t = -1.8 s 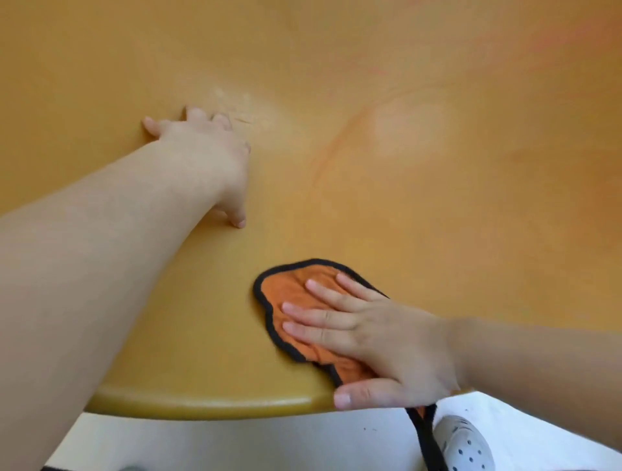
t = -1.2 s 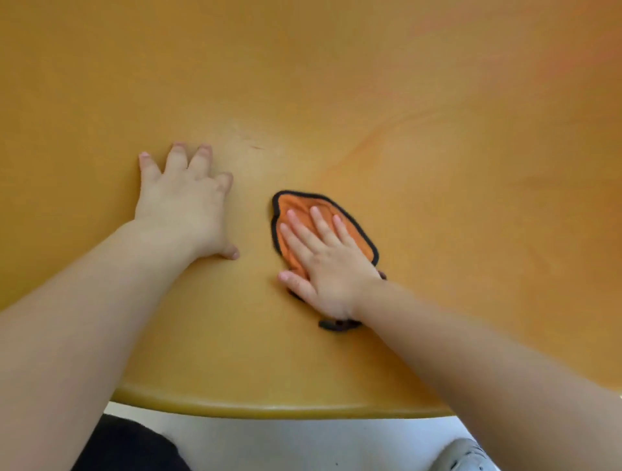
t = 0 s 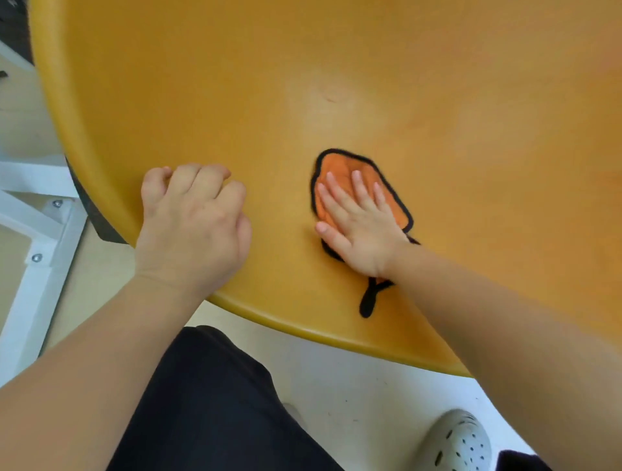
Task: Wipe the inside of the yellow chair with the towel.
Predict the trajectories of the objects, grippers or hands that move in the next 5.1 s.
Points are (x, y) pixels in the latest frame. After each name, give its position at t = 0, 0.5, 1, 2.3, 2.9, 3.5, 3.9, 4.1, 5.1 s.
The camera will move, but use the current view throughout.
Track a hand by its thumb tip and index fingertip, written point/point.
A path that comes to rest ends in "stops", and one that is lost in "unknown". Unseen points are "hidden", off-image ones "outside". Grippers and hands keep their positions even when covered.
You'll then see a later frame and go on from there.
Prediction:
orange towel with black trim: (362, 212) (478, 233) (581, 315) outside outside outside outside outside outside
left hand: (231, 202)/(227, 196) (263, 225)/(247, 210) (422, 249)/(416, 208) (520, 298)/(515, 187) (533, 266)/(556, 162) (533, 260)/(570, 151) stops
right hand: (320, 224)/(323, 185) (440, 237)/(446, 203) (527, 302)/(557, 262) outside outside outside outside outside outside

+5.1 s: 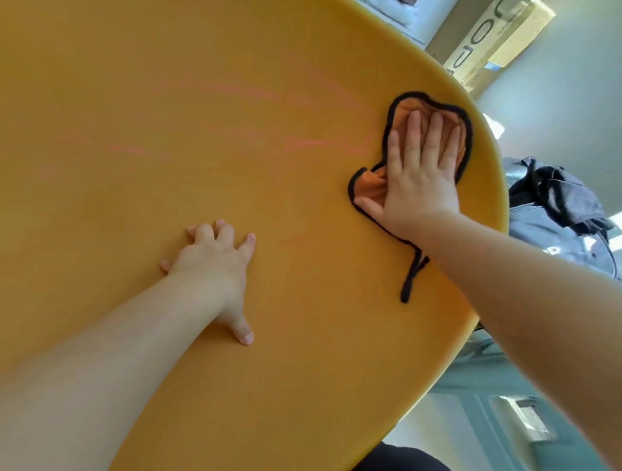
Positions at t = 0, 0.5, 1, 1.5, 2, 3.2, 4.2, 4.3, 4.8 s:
orange towel with black trim: (418, 165) (434, 152) (361, 256) (319, 265) (297, 333) (246, 429) (360, 290) (385, 214) (289, 239)
left hand: (256, 344)/(254, 230) (257, 344)/(254, 229) (261, 343)/(255, 229) (267, 342)/(257, 229) (201, 359)/(169, 268) (191, 388)/(157, 290) (192, 359)/(174, 222) stops
right hand: (357, 195)/(397, 131) (393, 189)/(413, 121) (336, 277)/(335, 225) (289, 286)/(291, 242) (271, 359)/(257, 312) (199, 466)/(199, 395) (328, 301)/(330, 248) (346, 220)/(371, 181) (269, 260)/(262, 216)

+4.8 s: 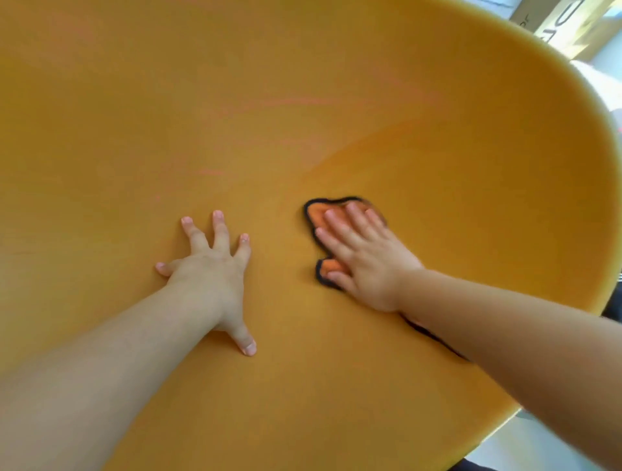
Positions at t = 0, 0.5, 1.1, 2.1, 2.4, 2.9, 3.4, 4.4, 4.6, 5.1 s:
orange towel with black trim: (350, 245) (314, 231) (310, 217) (413, 82) (286, 231) (298, 228) (334, 227) (201, 426) (320, 248) (81, 390)
left hand: (262, 357)/(247, 233) (262, 354)/(248, 233) (264, 353)/(250, 235) (260, 350)/(250, 234) (261, 352)/(249, 235) (260, 351)/(250, 234) (213, 366)/(204, 270) outside/(23, 442) outside outside
right hand: (330, 267)/(323, 222) (299, 264)/(286, 229) (280, 252)/(281, 204) (360, 90)/(392, 36) (264, 271)/(252, 229) (270, 258)/(270, 217) (298, 252)/(307, 212) outside/(178, 406) (271, 248)/(312, 207) (24, 452)/(54, 343)

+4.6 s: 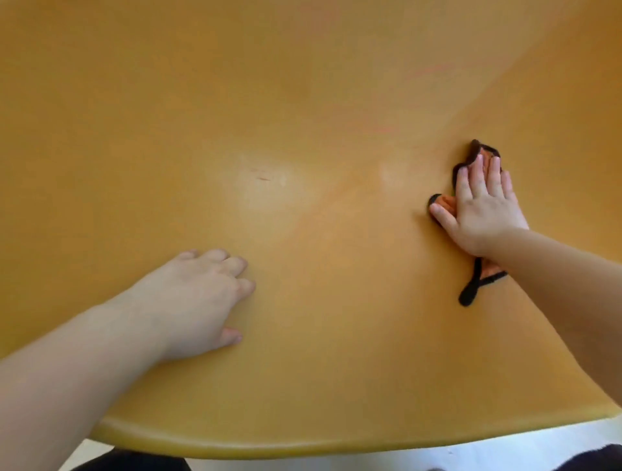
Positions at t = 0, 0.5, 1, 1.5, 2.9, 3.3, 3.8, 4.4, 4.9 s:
orange towel with black trim: (474, 209) (300, 273) (245, 246) (327, 232) (424, 391) (351, 292) (422, 267) (370, 212) (285, 151)
left hand: (252, 334)/(258, 282) (165, 267)/(174, 217) (162, 251)/(156, 223) (175, 243)/(181, 212) (230, 357)/(252, 257) (223, 325)/(235, 246) (224, 286)/(225, 234) (146, 102)/(156, 26) (166, 77)/outside
right hand: (430, 201)/(467, 171) (278, 298)/(282, 242) (200, 282)/(218, 229) (284, 226)/(320, 204) (435, 387)/(410, 332) (289, 295)/(312, 259) (359, 260)/(382, 230) (340, 177)/(383, 165) (240, 149)/(267, 98)

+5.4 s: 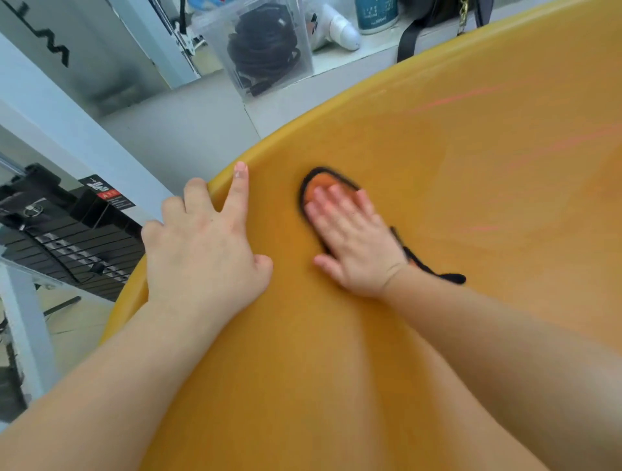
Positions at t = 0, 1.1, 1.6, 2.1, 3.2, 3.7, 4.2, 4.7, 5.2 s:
orange towel with black trim: (350, 225) (361, 165) (357, 163) (351, 289) (311, 251) (295, 242) (365, 292) (546, 284) outside
left hand: (257, 253)/(232, 165) (221, 204)/(172, 132) (217, 203)/(171, 129) (198, 220)/(180, 173) (161, 236)/(179, 204) (169, 236)/(175, 203) (223, 258)/(177, 202) (417, 314)/(390, 230) (436, 363)/(406, 242)
right hand: (314, 250)/(315, 194) (318, 163)/(351, 105) (310, 169)/(338, 111) (317, 321)/(305, 274) (269, 276)/(278, 214) (258, 276)/(256, 219) (327, 332)/(323, 283) (472, 309)/(482, 269) (552, 192)/(580, 151)

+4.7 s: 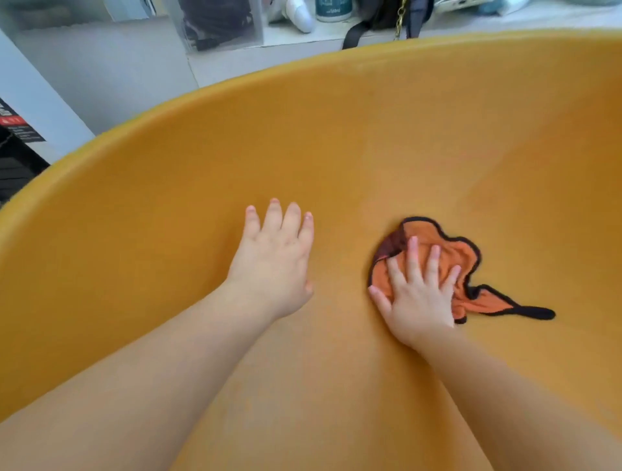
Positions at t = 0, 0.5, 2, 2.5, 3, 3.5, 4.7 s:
orange towel with black trim: (430, 272) (520, 192) (400, 259) (385, 240) (428, 235) (497, 262) (533, 176)
left hand: (319, 281)/(309, 205) (333, 328)/(327, 222) (331, 331)/(337, 226) (320, 330)/(283, 238) (319, 332)/(287, 240) (319, 333)/(288, 241) (370, 203)/(380, 111)
right hand: (371, 286)/(388, 256) (448, 198)/(474, 169) (390, 294)/(377, 255) (321, 279)/(349, 223) (364, 241)/(400, 207) (431, 270)/(450, 238) (473, 187)/(499, 148)

